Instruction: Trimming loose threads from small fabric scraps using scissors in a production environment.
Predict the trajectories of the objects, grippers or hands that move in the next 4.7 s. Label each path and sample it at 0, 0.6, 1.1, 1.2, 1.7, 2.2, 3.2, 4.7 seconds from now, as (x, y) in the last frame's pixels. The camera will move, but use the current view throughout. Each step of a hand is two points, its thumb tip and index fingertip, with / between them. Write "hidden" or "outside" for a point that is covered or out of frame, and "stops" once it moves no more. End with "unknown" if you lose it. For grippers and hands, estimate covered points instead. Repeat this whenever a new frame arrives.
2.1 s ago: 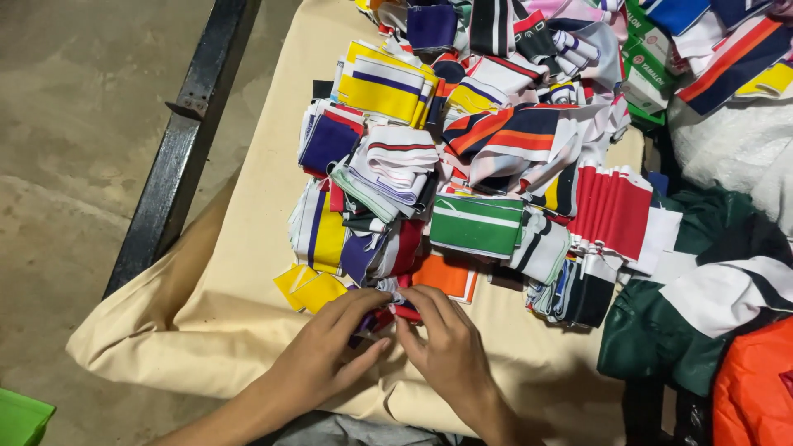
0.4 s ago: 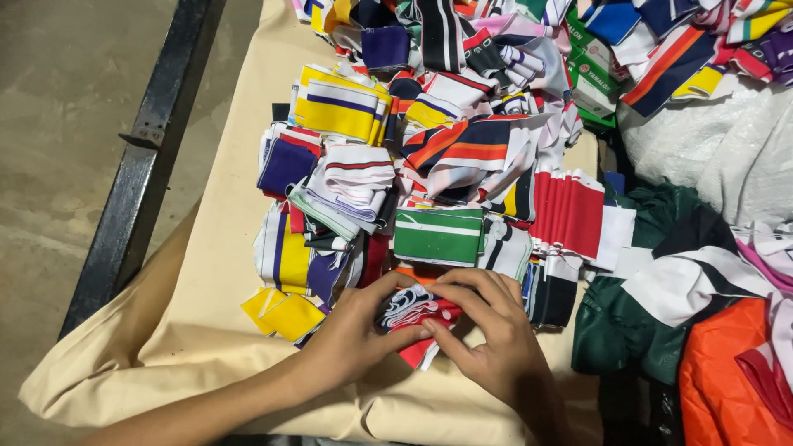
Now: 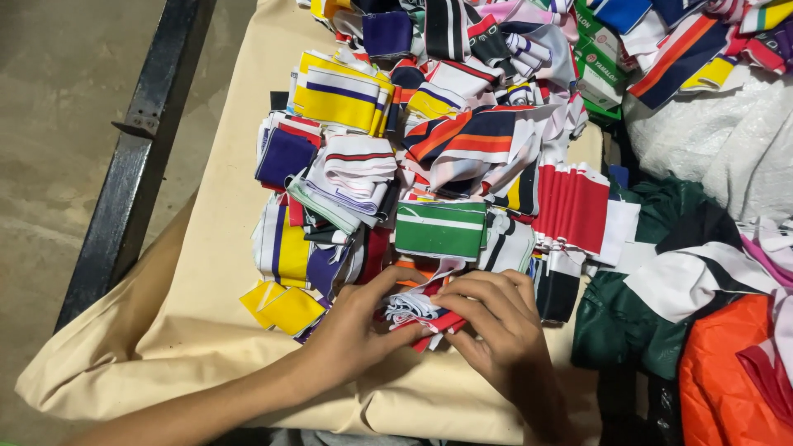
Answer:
red and white folded fabric bundle: (421, 317) (454, 316) (396, 332) (392, 334) (414, 320) (416, 354) (414, 320) (400, 274)
left hand: (430, 329)/(426, 286) (421, 358)/(416, 275) (407, 312)/(434, 315) (406, 310)/(433, 308) (401, 310)/(412, 294) (405, 323)/(417, 300) (402, 260)/(429, 285) (433, 285)/(423, 247)
right hand: (433, 320)/(436, 297) (470, 323)/(469, 302) (415, 375)/(400, 362) (407, 377)/(394, 362) (430, 347)/(427, 318) (422, 407)/(421, 373) (419, 323)/(414, 296) (429, 307)/(418, 260)

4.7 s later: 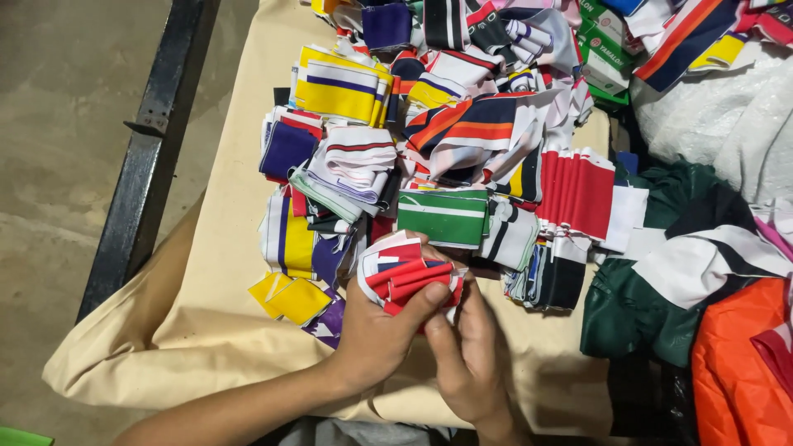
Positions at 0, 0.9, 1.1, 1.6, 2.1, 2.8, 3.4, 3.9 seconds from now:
red and white folded fabric bundle: (406, 275) (335, 82) (340, 93) (372, 74) (335, 84) stops
yellow folded fabric pieces: (290, 299) (290, 299) (290, 299) (290, 299) (290, 299) (326, 308) (413, 296) (455, 269)
purple fabric piece with white pattern: (327, 322) (327, 322) (327, 322) (327, 322) (327, 322) (349, 322) (422, 325) (439, 309)
navy, orange and white striped fabric: (473, 128) (473, 128) (473, 128) (525, 72) (544, 76) stops
left hand: (439, 286)/(429, 248) (320, 87)/(306, 59) (317, 88)/(308, 58) (400, 80)/(389, 40) (322, 246)/(279, 255) (323, 320)/(289, 306) (410, 317)/(406, 296) (452, 284)/(441, 278)
right hand: (435, 308)/(423, 261) (345, 79)/(349, 56) (373, 108)/(370, 60) (603, 57)/(593, 24) (588, 129)/(578, 126) (336, 349)/(349, 291) (428, 315)/(431, 291) (469, 286)/(473, 268)

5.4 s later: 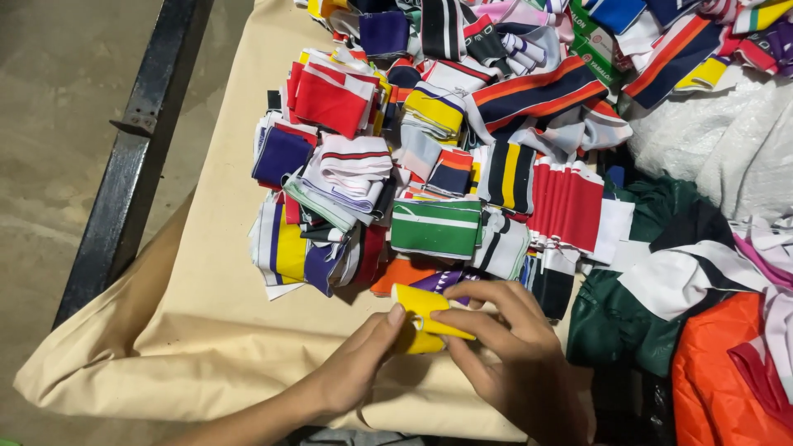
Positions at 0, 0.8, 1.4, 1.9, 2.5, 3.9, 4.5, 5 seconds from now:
yellow folded fabric pieces: (425, 320) (430, 348) (438, 323) (472, 332) (454, 337) (418, 326) (430, 311) (454, 320)
purple fabric piece with white pattern: (449, 285) (449, 285) (449, 285) (454, 276) (435, 297) (404, 301) (410, 327) (420, 281)
left hand: (400, 306)/(426, 346) (436, 343)/(458, 373) (416, 341)/(396, 344) (449, 322)/(440, 300) (413, 306)/(434, 303) (410, 336)/(434, 321) (408, 329)/(430, 322) (387, 311)/(446, 354)
right hand: (444, 330)/(438, 316) (435, 332)/(435, 318) (445, 329)/(437, 311) (476, 343)/(467, 324) (465, 351)/(463, 338) (425, 308)/(423, 304) (445, 307)/(451, 292) (461, 341)/(467, 332)

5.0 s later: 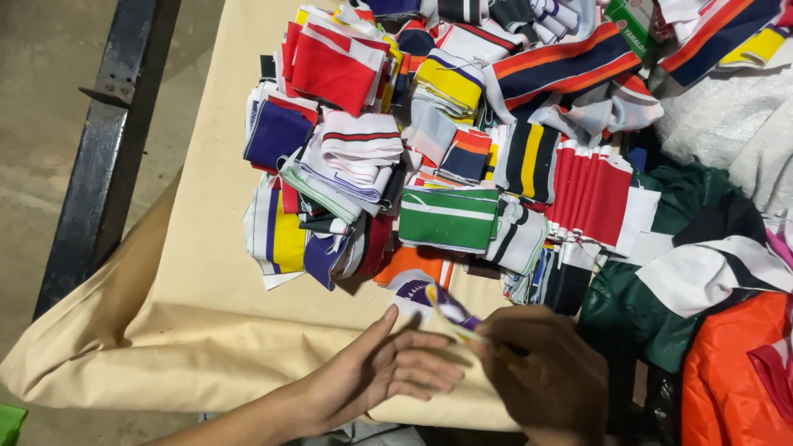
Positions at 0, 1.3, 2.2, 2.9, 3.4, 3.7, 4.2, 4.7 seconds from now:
yellow folded fabric pieces: (471, 332) (423, 352) (428, 275) (434, 291) (462, 332) (565, 261) (562, 143) (548, 144)
purple fabric piece with white pattern: (440, 304) (408, 323) (427, 260) (450, 303) (468, 337) (593, 251) (601, 109) (605, 164)
orange folded fabric piece: (413, 266) (413, 266) (413, 266) (417, 255) (455, 320) (586, 277) (553, 194) (533, 193)
left hand: (392, 305)/(452, 349) (431, 365)/(445, 369) (426, 338)/(436, 284) (406, 288)/(423, 253) (398, 321)/(410, 318) (506, 280)/(497, 269) (508, 200)/(528, 135) (491, 69)/(489, 39)
right hand: (474, 346)/(481, 336) (422, 328)/(406, 307) (441, 284)/(453, 261) (438, 301)/(430, 252) (446, 338)/(443, 315) (551, 271)/(561, 257) (555, 143)/(560, 109) (586, 84)/(597, 62)

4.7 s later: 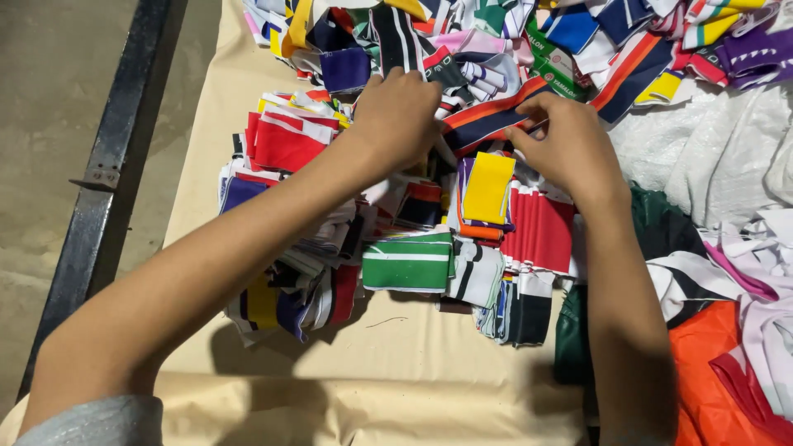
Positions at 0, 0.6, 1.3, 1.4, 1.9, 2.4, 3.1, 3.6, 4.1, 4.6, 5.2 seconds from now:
navy, orange and white striped fabric: (496, 118) (508, 114) (528, 103) (529, 101) (562, 77) (477, 3) (438, 63) (478, 115) (505, 173) (524, 90) (565, 81)
black thread snips with white handle: hidden hidden hidden hidden hidden hidden (664, 89) (617, 125) (591, 170) (660, 88) (660, 157)
left hand: (435, 128)/(430, 104) (447, 150)/(440, 133) (504, 84)/(497, 85) (508, 81)/(497, 91) (547, 99)/(571, 38) outside (402, 75)/(446, 18) (453, 127)/(491, 7) (489, 170)/(548, 92) (401, 171)/(474, 104) (498, 150)/(451, 9)
right hand: (513, 135)/(520, 116) (494, 164)/(482, 164) (504, 182)/(521, 184) (524, 174)/(521, 181) (590, 65)/(578, 51) (512, 143)/(514, 138) (652, 72)/(617, 67) (563, 184)/(549, 122) (540, 187)/(519, 146) (619, 56)/(602, 84) (697, 119)/(700, 100)

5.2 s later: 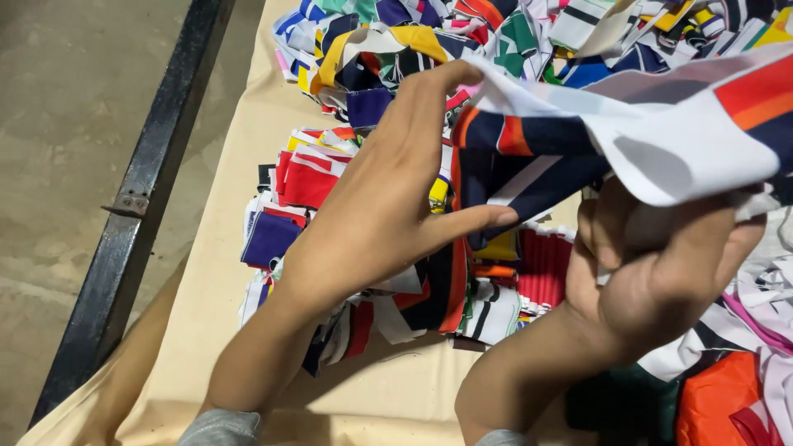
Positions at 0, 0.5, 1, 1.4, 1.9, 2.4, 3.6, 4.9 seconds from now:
navy, orange and white striped fabric: (582, 142) (453, 193) (461, 232) (455, 276) (453, 258) (444, 264) (443, 264) (448, 250)
black thread snips with white handle: (675, 223) (646, 188) (572, 260) (538, 269) (541, 310) (517, 316) (552, 315) (505, 327)
left hand: (519, 210)/(480, 83) (450, 189)/(492, 118) (443, 240)/(435, 102) (457, 279)/(470, 262) (475, 336)/(463, 283) (518, 386)/(496, 318) (418, 310)/(410, 224) (465, 290)/(469, 245)
right hand: (712, 192)/(714, 172) (622, 198)/(588, 132) (536, 250)/(556, 278) (501, 271)/(500, 282) (521, 293)/(510, 308) (485, 328)/(489, 341) (529, 303)/(519, 279) (501, 327)/(461, 301)

